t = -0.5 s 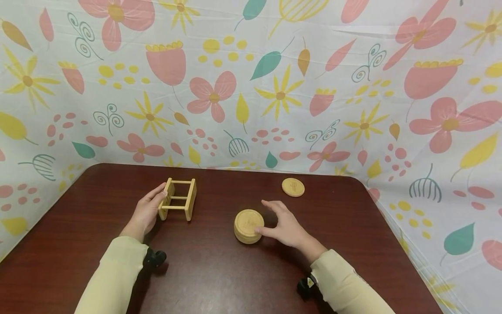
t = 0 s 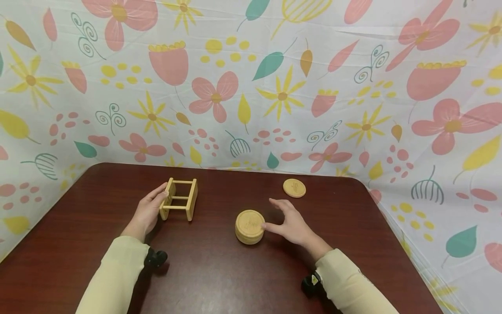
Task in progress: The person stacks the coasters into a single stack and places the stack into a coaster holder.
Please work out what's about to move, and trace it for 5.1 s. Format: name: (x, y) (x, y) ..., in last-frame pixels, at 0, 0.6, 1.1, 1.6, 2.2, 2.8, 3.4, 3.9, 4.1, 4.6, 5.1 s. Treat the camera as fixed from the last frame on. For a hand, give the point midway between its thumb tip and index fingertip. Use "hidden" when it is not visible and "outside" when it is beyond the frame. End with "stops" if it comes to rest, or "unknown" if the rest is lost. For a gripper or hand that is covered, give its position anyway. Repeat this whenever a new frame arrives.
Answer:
right hand: (273, 212) (280, 208) (286, 204) (291, 200) (297, 193) (301, 188) stops

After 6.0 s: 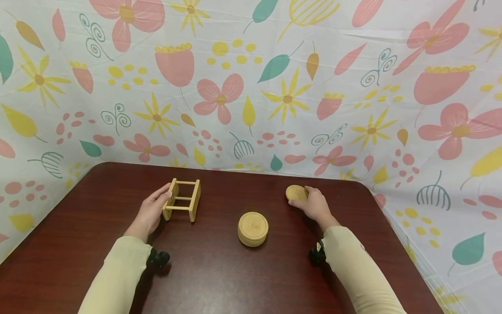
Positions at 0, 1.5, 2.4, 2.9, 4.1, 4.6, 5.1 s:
round wooden coaster: (296, 194) (296, 199) (294, 203) (290, 206) (273, 212) (268, 214) (263, 217)
right hand: (306, 194) (304, 198) (303, 202) (298, 204) (281, 211) (276, 213) (271, 217)

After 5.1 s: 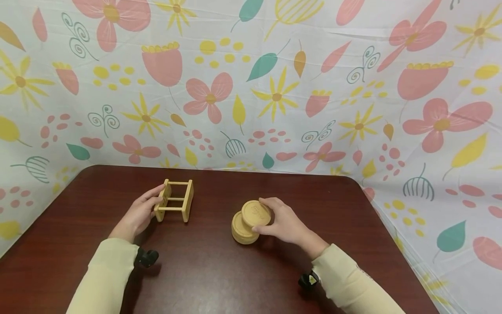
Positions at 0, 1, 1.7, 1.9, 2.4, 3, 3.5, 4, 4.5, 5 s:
round wooden coaster: (256, 215) (248, 220) stops
left hand: (171, 189) (172, 189) (178, 188) (185, 187) (207, 191) (226, 202) (237, 213) (243, 220) (246, 223) (248, 223)
right hand: (264, 214) (256, 219) (256, 220) (257, 219) (262, 219) (265, 221) (264, 222) (262, 224) (262, 222) (263, 217)

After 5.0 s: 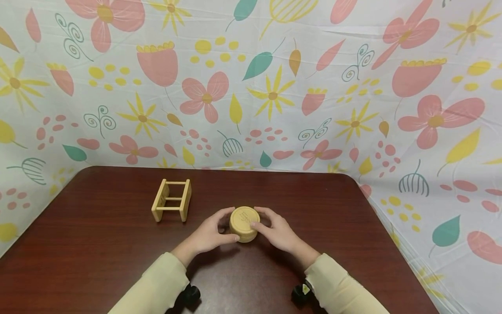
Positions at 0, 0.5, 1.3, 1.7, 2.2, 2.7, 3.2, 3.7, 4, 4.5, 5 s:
round wooden coaster: (245, 219) (245, 219) (248, 220) (252, 220) (258, 224) (262, 226) (268, 229) (273, 231) (273, 229) (269, 230) (269, 229)
stack of wooden coasters: (244, 225) (244, 225) (246, 225) (249, 225) (253, 226) (256, 226) stops
left hand: (245, 221) (245, 220) (245, 215) (248, 217) (251, 217) (254, 215) (258, 218) (264, 225) stops
right hand: (260, 215) (261, 216) (264, 218) (267, 219) (266, 223) (266, 224) (271, 227) (275, 229) (274, 227) stops

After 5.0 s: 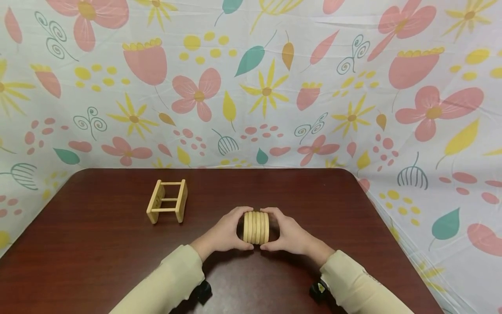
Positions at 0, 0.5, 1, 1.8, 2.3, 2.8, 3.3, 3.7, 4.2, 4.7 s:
round wooden coaster: (266, 228) (265, 227) (260, 224) (237, 214) (220, 206) (204, 198) (186, 188) (178, 187) (174, 190) (186, 191)
stack of wooden coasters: (256, 228) (254, 227) (250, 224) (226, 215) (209, 206) (192, 198) (174, 188) (166, 188) (163, 190) (176, 192)
wooden coaster holder: (168, 201) (168, 201) (168, 201) (168, 201) (168, 201) (168, 201) (168, 201) (168, 201) (168, 201) (179, 204)
left hand: (261, 227) (261, 226) (256, 224) (232, 214) (216, 207) (200, 198) (183, 189) (174, 187) (171, 192) (183, 193)
right hand: (268, 228) (267, 227) (263, 225) (240, 214) (224, 206) (208, 197) (190, 186) (181, 186) (178, 189) (189, 190)

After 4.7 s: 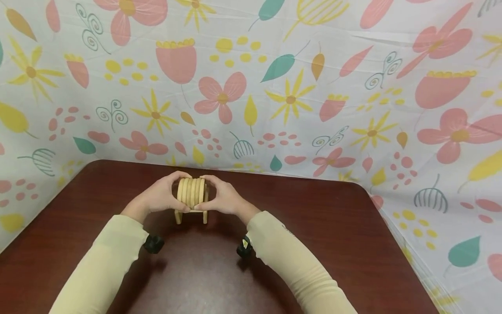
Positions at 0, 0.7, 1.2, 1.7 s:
round wooden coaster: (202, 192) (209, 196) (208, 198) (212, 200)
stack of wooden coasters: (191, 192) (199, 197) (199, 198) (202, 200)
wooden coaster holder: (192, 204) (197, 207) (198, 206) (203, 208)
right hand: (205, 191) (214, 191) (218, 191) (225, 194)

